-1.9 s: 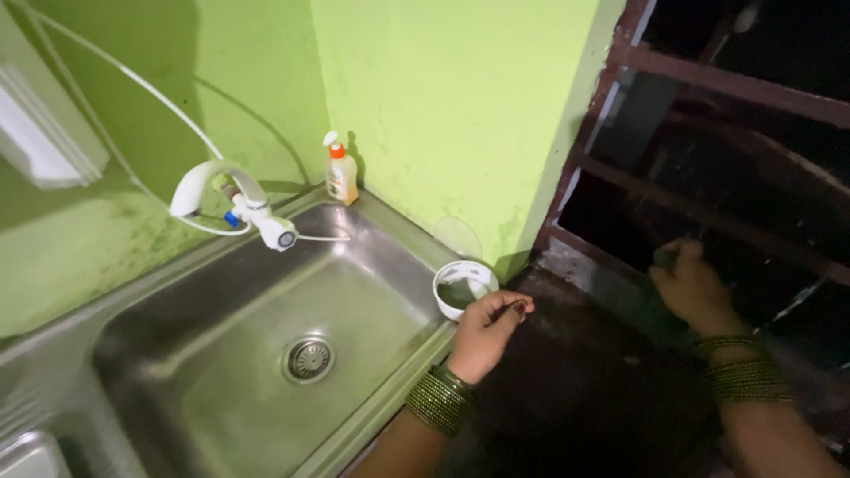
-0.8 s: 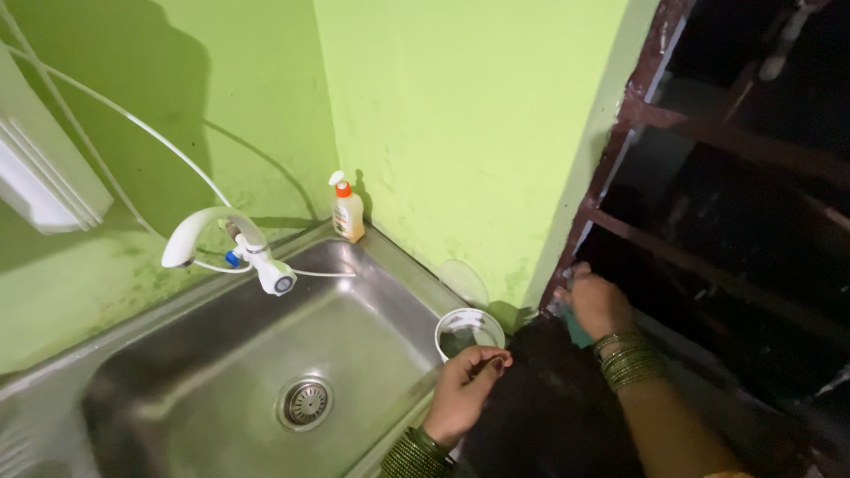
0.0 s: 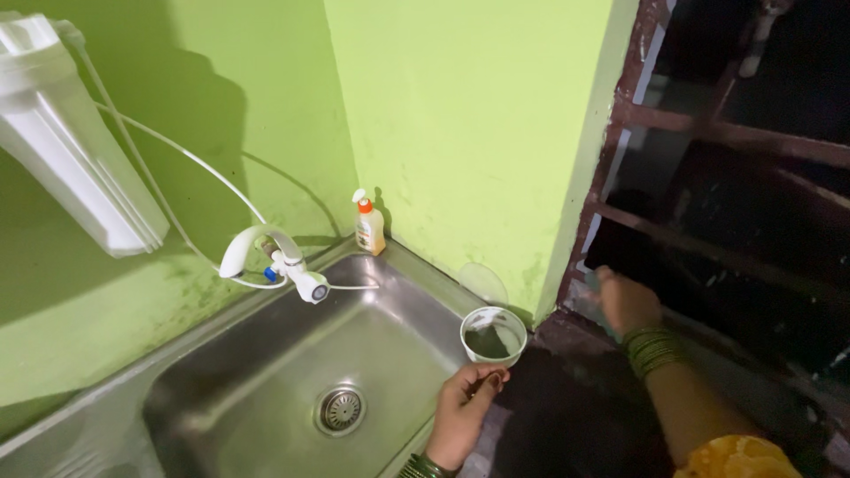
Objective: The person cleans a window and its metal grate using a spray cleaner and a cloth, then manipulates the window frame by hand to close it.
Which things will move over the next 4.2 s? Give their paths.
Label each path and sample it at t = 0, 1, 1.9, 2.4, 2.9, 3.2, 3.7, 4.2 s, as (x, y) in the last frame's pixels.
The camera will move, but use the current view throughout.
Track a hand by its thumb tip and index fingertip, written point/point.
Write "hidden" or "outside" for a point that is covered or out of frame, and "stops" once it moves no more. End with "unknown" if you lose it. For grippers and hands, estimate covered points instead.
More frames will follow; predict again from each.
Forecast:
green cloth: hidden hidden hidden hidden hidden (721, 341) (756, 338) (796, 359)
left hand: (495, 379)/(503, 370) (540, 365)/(549, 358) (530, 381)/(539, 376) (574, 401)/(583, 395) (671, 412)/(680, 404) (703, 412)/(703, 399) (701, 321)/(699, 312) (725, 326)/(720, 319)
right hand: (591, 292)/(603, 282) (648, 326)/(659, 314) (606, 292)/(611, 285) (708, 352)/(705, 327) (726, 357)/(733, 346) (717, 349)/(734, 341) (725, 352)/(731, 349) (724, 352)/(735, 336)

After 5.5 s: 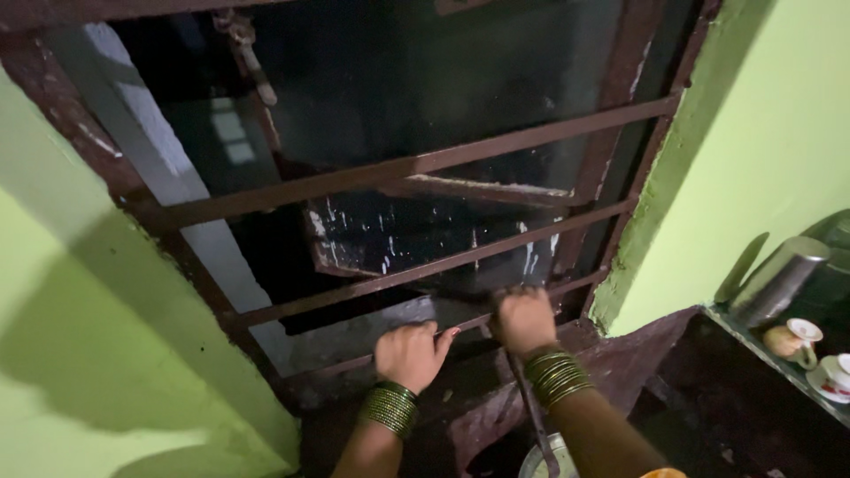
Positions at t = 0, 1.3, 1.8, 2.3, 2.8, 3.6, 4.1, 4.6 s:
green cloth: (502, 300) (560, 279) (469, 317) (538, 296) (557, 282) (533, 424) (537, 418) (496, 387)
brown metal window stay rod: (530, 402) (530, 402) (530, 402) (530, 402) (530, 402) (512, 380) (503, 380) (505, 364)
left hand: (456, 331)/(430, 342) (454, 330)/(431, 329) (453, 326)/(430, 336) (453, 330)/(428, 339) (456, 329)/(429, 341) (517, 425)/(513, 409) (505, 414)/(521, 414) (480, 412)/(504, 412)
right hand: (509, 314)/(510, 309) (560, 298)/(567, 292) (470, 331)/(475, 308) (547, 286)/(548, 293) (573, 318)/(558, 283) (530, 439)/(535, 411) (531, 422)/(538, 416) (495, 424)/(494, 396)

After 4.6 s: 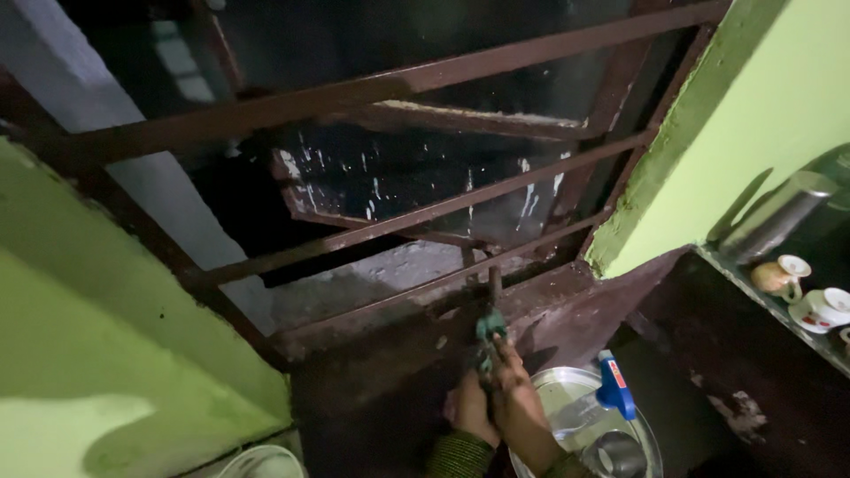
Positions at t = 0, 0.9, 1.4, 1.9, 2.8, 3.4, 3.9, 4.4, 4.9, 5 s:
green cloth: (490, 337) (484, 292) (507, 389) (557, 369) (506, 317) (498, 294) (511, 379) (502, 294) (521, 371) (525, 382)
brown metal window stay rod: (495, 312) (492, 334) (502, 324) (504, 322) (502, 325) (502, 327) (499, 326) (512, 343) (505, 324) (508, 327)
left hand: (473, 361)/(496, 360) (494, 362)/(505, 359) (476, 367)/(498, 367) (496, 354)/(518, 366) (507, 363)/(520, 357) (503, 353)/(526, 349) (489, 358)/(520, 360) (512, 362)/(528, 361) (497, 353)/(532, 354) (500, 352)/(535, 357)
right hand: (489, 374)/(488, 346) (496, 290)/(493, 274) (515, 392)/(498, 369) (573, 341)/(565, 336) (508, 315)/(508, 308) (496, 306)/(498, 284) (508, 384)/(503, 366) (508, 295)/(504, 281) (518, 377)/(511, 365) (527, 387)/(519, 369)

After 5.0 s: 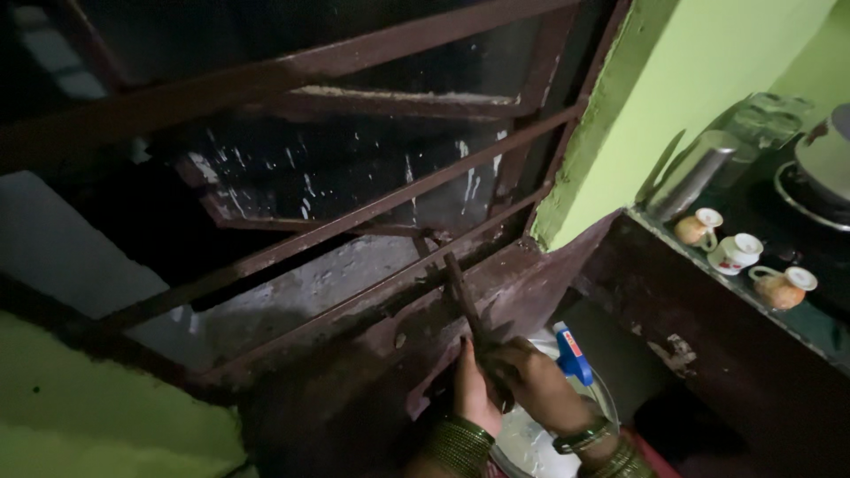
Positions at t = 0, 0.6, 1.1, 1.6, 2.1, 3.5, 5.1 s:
green cloth: (495, 365) (598, 356) (561, 320) (618, 331) (584, 293) (659, 363) (440, 273)
brown metal window stay rod: (471, 312) (508, 278) (500, 264) (510, 258) (523, 278) (500, 292) hidden
left hand: (467, 338)/(500, 337) (521, 289)/(533, 283) (537, 272)/(562, 268) (529, 261)/(544, 257) (560, 291)/(571, 283) (541, 317)/(540, 306) (441, 301)/(424, 281)
right hand: (498, 370)/(488, 354) (620, 328)/(606, 309) (589, 293)/(567, 278) (647, 301)/(623, 291) (579, 306)/(582, 286) (693, 332)/(667, 324) (459, 262)/(449, 243)

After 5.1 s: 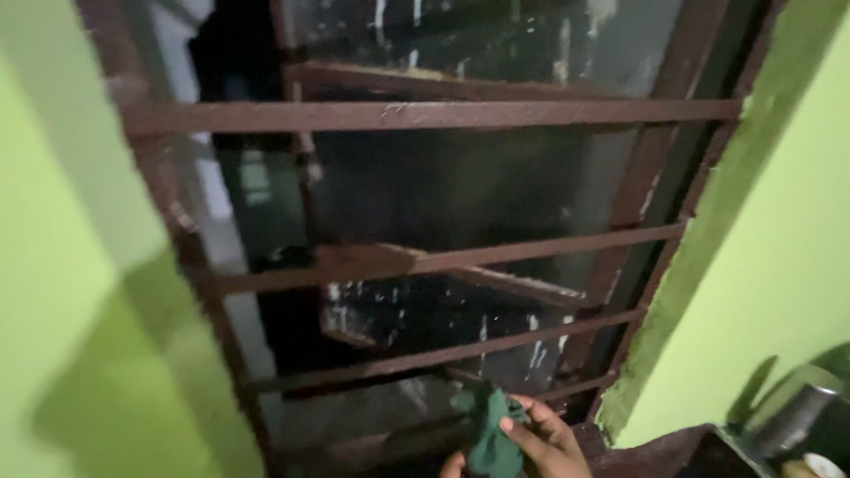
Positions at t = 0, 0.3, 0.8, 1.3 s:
green cloth: (491, 432) outside outside outside
left hand: (488, 462)/(476, 437) outside outside outside
right hand: (509, 424)/(504, 404) (515, 467)/(506, 449) outside outside

